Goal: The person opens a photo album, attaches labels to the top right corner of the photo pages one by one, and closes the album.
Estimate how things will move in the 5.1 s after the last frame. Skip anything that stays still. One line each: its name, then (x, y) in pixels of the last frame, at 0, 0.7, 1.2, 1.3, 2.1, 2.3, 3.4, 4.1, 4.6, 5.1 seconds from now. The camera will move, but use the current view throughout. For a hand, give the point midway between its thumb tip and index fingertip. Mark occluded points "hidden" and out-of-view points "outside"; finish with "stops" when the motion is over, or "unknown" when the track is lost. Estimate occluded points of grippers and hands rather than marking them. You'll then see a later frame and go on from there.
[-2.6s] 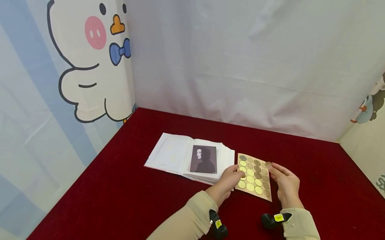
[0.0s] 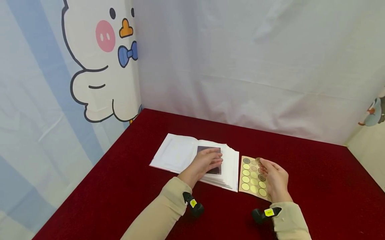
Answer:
round gold sticker: (259, 161) (254, 159) (251, 158) (249, 158) (242, 157) (241, 157) (231, 150) (227, 146) (225, 144) (224, 143)
left hand: (216, 150) (209, 149) (204, 151) (203, 151) (199, 154) (200, 157) (203, 161) stops
right hand: (255, 156) (251, 156) (247, 154) (246, 154) (240, 154) (239, 154) (229, 148) (224, 144) (223, 142) (222, 141)

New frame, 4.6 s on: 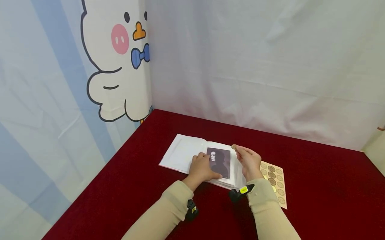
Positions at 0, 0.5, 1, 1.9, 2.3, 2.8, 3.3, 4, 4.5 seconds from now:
round gold sticker: (234, 147) (233, 145) (231, 145) (230, 149) (229, 150) stops
right hand: (232, 145) (231, 143) (228, 143) (227, 146) (226, 147) (225, 149) (225, 151) stops

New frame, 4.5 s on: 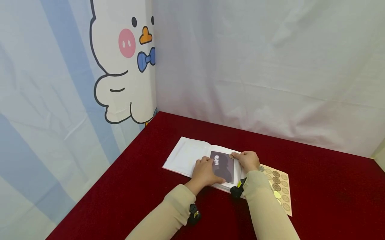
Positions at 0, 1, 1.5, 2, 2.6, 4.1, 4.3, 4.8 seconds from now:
white album page with dark portrait photo: (223, 167) (223, 167) (223, 166) (223, 165) (223, 162) (204, 149) (200, 149) (192, 153)
left hand: (215, 167) (215, 166) (216, 169) (217, 169) (217, 165) (194, 155) (190, 156) (182, 157)
right hand: (231, 154) (234, 155) (234, 158) stops

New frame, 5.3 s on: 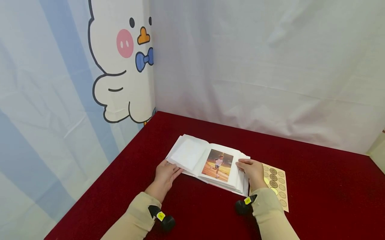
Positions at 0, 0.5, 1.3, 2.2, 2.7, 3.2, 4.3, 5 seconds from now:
left hand: (173, 159) (165, 155) (180, 152) (202, 151) (214, 152) (222, 155) (236, 161) (247, 166)
right hand: (233, 159) (233, 159) (241, 154) (252, 155) (257, 156) (261, 157) (272, 161) (280, 165)

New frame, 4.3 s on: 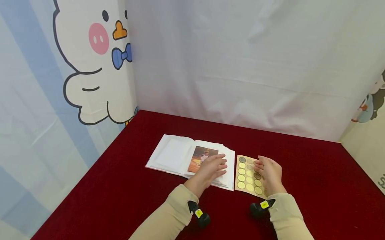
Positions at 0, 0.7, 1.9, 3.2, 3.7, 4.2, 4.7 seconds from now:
sheet of round gold stickers: (253, 177) (253, 177) (254, 177) (253, 177) (253, 167) (251, 163) (251, 160)
left hand: (221, 157) (232, 161) (237, 163) (238, 171) (238, 162) (238, 158) (238, 156)
right hand: (255, 154) (262, 157) (269, 162) (266, 164) (260, 158) (250, 158) (249, 158)

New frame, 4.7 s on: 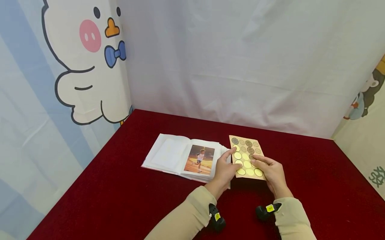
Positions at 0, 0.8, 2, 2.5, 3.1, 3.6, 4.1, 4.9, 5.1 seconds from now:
sheet of round gold stickers: (247, 157) (247, 162) (246, 157) (246, 157) (245, 160) (246, 159) (248, 161) (252, 169) (255, 173)
round gold sticker: hidden hidden hidden hidden (251, 157) (253, 156) (259, 153) (264, 153) (265, 153)
left hand: (234, 154) (233, 154) (231, 152) (232, 154) (232, 153) (233, 154) (233, 156) (237, 162) (239, 165)
right hand: (245, 155) (244, 155) (242, 155) (243, 155) (243, 155) (247, 154) (253, 150) (260, 150) (261, 151)

